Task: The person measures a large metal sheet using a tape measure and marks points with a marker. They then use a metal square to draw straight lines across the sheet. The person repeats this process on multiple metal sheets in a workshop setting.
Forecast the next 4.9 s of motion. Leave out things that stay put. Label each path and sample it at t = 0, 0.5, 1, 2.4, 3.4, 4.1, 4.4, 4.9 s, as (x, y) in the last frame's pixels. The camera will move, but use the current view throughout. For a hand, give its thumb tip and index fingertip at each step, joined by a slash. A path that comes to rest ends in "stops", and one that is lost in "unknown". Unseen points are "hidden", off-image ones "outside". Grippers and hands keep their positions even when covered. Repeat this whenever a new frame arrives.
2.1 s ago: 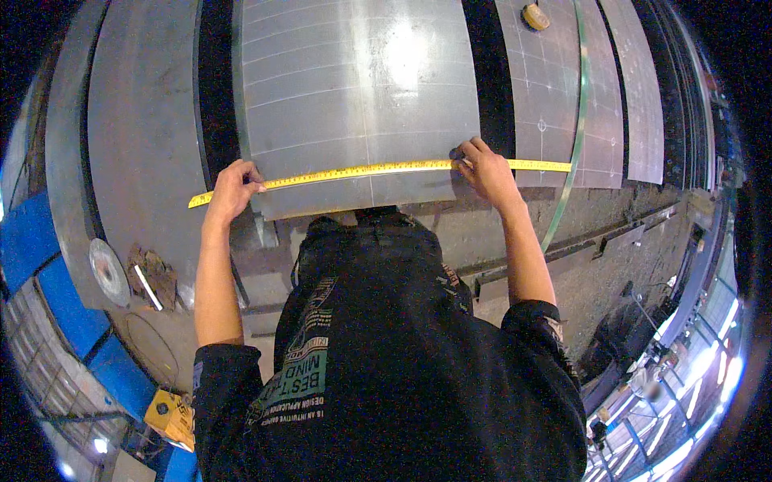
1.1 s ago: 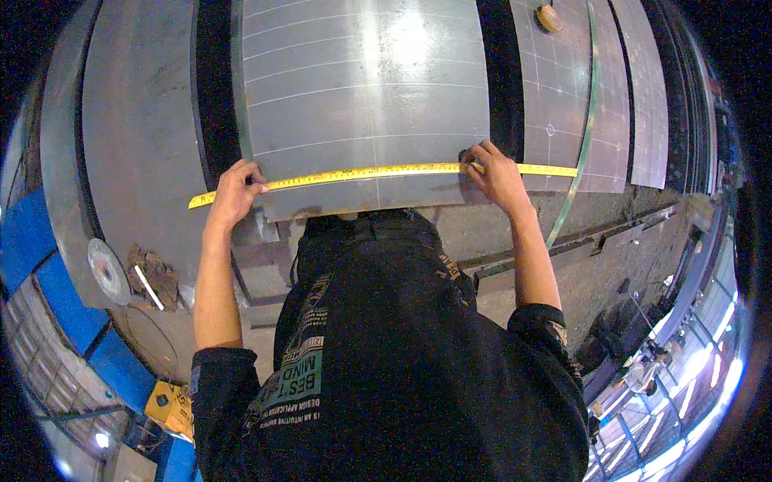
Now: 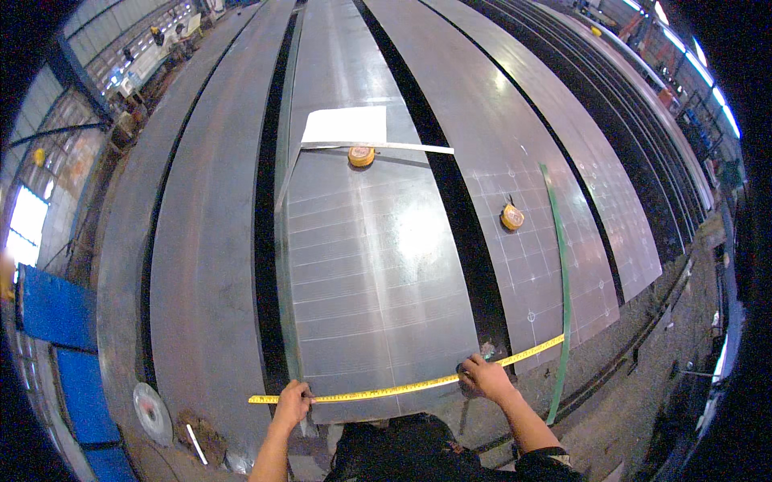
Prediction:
white chalk marker: hidden hidden hidden (446, 401) (437, 388) (437, 388) (443, 403) (398, 408)
right hand: (461, 377)/(466, 367) (464, 386)/(468, 377) (464, 389)/(468, 380) (448, 408)/(452, 405) (438, 393)/(447, 394) (438, 394)/(446, 395) (444, 404)/(452, 401) (402, 414)/(409, 409)

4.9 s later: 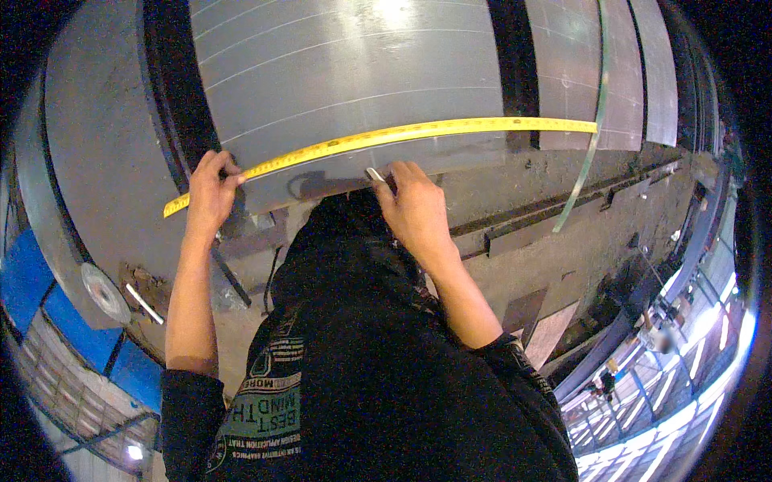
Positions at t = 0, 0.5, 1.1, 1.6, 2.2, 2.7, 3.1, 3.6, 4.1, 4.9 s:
yellow measuring tape strip: (374, 139) (375, 135) (373, 135) (370, 135) (373, 137) (370, 104) (377, 94) (369, 96) (367, 95) (376, 106)
white chalk marker: (374, 175) (333, 162) (316, 163) (314, 163) hidden hidden hidden hidden hidden (433, 102)
left hand: (236, 176)/(227, 168) (243, 171)/(234, 165) (244, 169)/(234, 166) (245, 170)/(237, 163) (247, 170)/(238, 163) (223, 145)/(213, 140) (224, 139)/(214, 133) (224, 140)/(215, 133) (223, 139)/(213, 132) (218, 143)/(207, 140)
right hand: (381, 185)/(392, 176) (335, 173)/(349, 165) (317, 173)/(333, 165) (311, 172)/(327, 168) (354, 193)/(371, 175) (467, 97)/(471, 89) (463, 83)/(468, 71) (464, 85)/(465, 71) (462, 84)/(470, 73) (437, 111)/(448, 114)

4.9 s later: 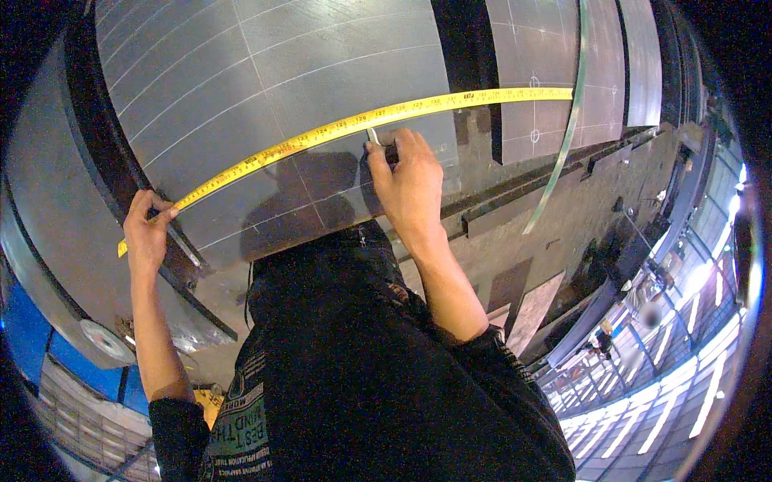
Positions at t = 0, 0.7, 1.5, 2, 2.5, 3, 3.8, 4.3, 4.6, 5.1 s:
yellow measuring tape strip: (320, 135) (317, 135) (299, 142) (293, 144) (293, 143) (305, 116) outside outside outside (208, 54)
white chalk marker: (373, 136) (372, 142) (248, 181) (246, 182) (269, 225) hidden hidden hidden hidden hidden
left hand: (170, 209)/(160, 209) (169, 211)/(160, 208) (177, 200)/(168, 196) (177, 200)/(167, 198) (179, 200)/(169, 198) (164, 224)/(155, 224) (253, 261)/(244, 266) (267, 235)/(256, 238) (235, 251)/(231, 250) (134, 237)/(130, 232)
right hand: (377, 148)/(391, 148) (372, 156)/(387, 155) (249, 191)/(264, 185) (249, 191)/(263, 184) (266, 227)/(278, 221) (320, 266)/(331, 248) (458, 244)/(458, 244) (439, 211)/(445, 209) (441, 215)/(445, 215) (441, 224)/(440, 213)

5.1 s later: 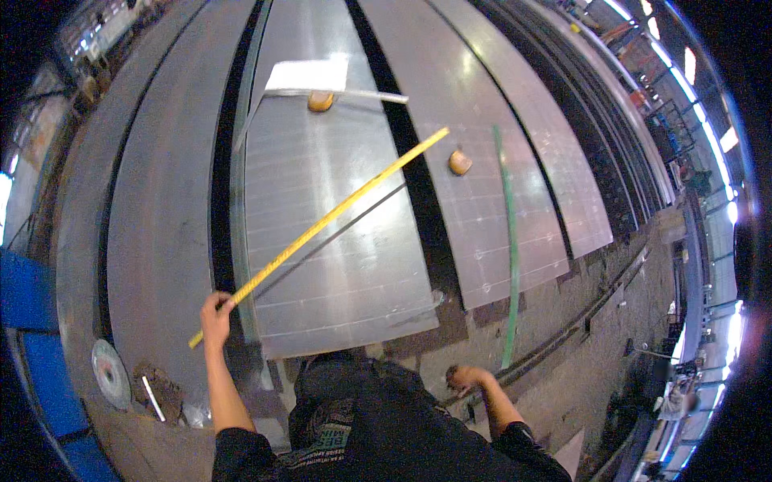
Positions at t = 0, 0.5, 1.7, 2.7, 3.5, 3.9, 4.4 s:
yellow measuring tape strip: (316, 229) (336, 254) (336, 256) (336, 256) (336, 270) stops
white chalk marker: hidden hidden (417, 235) (418, 235) (386, 262) (375, 259) (374, 259)
left hand: (229, 303)/(227, 299) (235, 271)/(235, 269) (263, 268)/(258, 263) (262, 268)/(256, 262) (257, 271)/(252, 262) stops
right hand: (447, 388)/(447, 382) (418, 246)/(416, 229) (407, 242)/(412, 235) (408, 244)/(412, 235) (388, 266)/(395, 266) (374, 263)/(384, 265) (375, 265)/(381, 265)

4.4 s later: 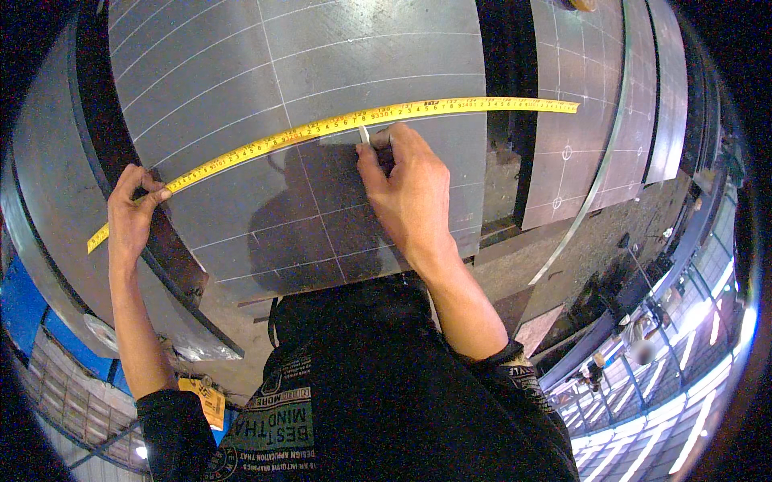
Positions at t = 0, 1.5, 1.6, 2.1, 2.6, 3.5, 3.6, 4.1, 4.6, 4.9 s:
yellow measuring tape strip: (296, 135) (290, 137) (290, 138) (291, 140) (292, 140) (277, 145) (278, 145) (299, 134) stops
white chalk marker: (364, 135) (411, 129) (411, 129) (409, 129) (440, 198) (454, 124) (455, 125) (418, 198) (273, 179) (265, 165)
left hand: (161, 196)/(149, 189) (158, 197)/(143, 191) (157, 196)/(143, 192) (158, 198)/(144, 192) (158, 198)/(143, 193) (154, 201)/(141, 197) (154, 200)/(141, 196) (158, 195)/(145, 190) (173, 185)/(161, 179) (173, 186)/(162, 178)
right hand: (366, 149)/(380, 147) (414, 146)/(430, 145) (415, 145)/(430, 145) (412, 145)/(426, 142) (445, 205)/(461, 200) (454, 136)/(468, 139) (452, 138)/(466, 140) (431, 212)/(441, 196) (281, 192)/(299, 190) (268, 176)/(285, 177)

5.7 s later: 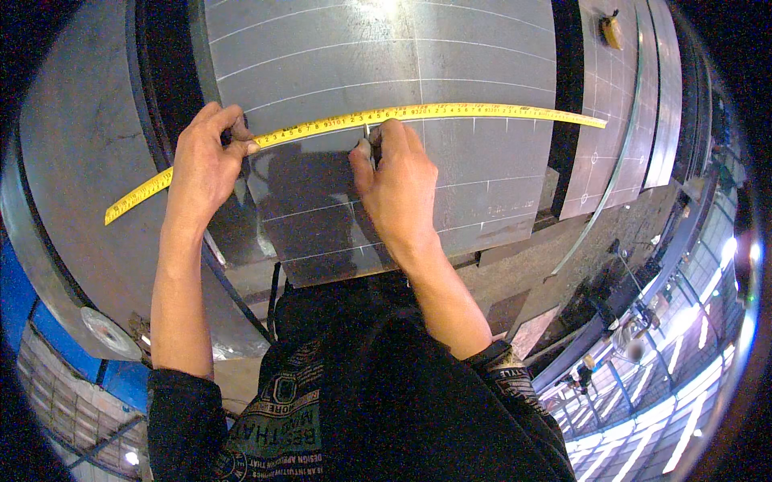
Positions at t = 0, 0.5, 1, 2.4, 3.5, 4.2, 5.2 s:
yellow measuring tape strip: (404, 112) (401, 113) (395, 114) (392, 114) (386, 115) (383, 101) hidden
white chalk marker: (368, 135) (337, 159) (325, 141) (307, 164) (289, 194) hidden hidden
left hand: (247, 144)/(235, 133) (251, 143)/(240, 135) (250, 141)/(242, 135) (248, 140)/(247, 131) (247, 137)/(247, 128) (234, 135)/(227, 129) (245, 295)/(235, 296)
right hand: (366, 150)/(383, 148) (339, 171)/(361, 164) (323, 158)/(344, 147) (312, 177)/(322, 158) (291, 193)/(303, 175) (410, 286)/(414, 276) (452, 252)/(452, 253)

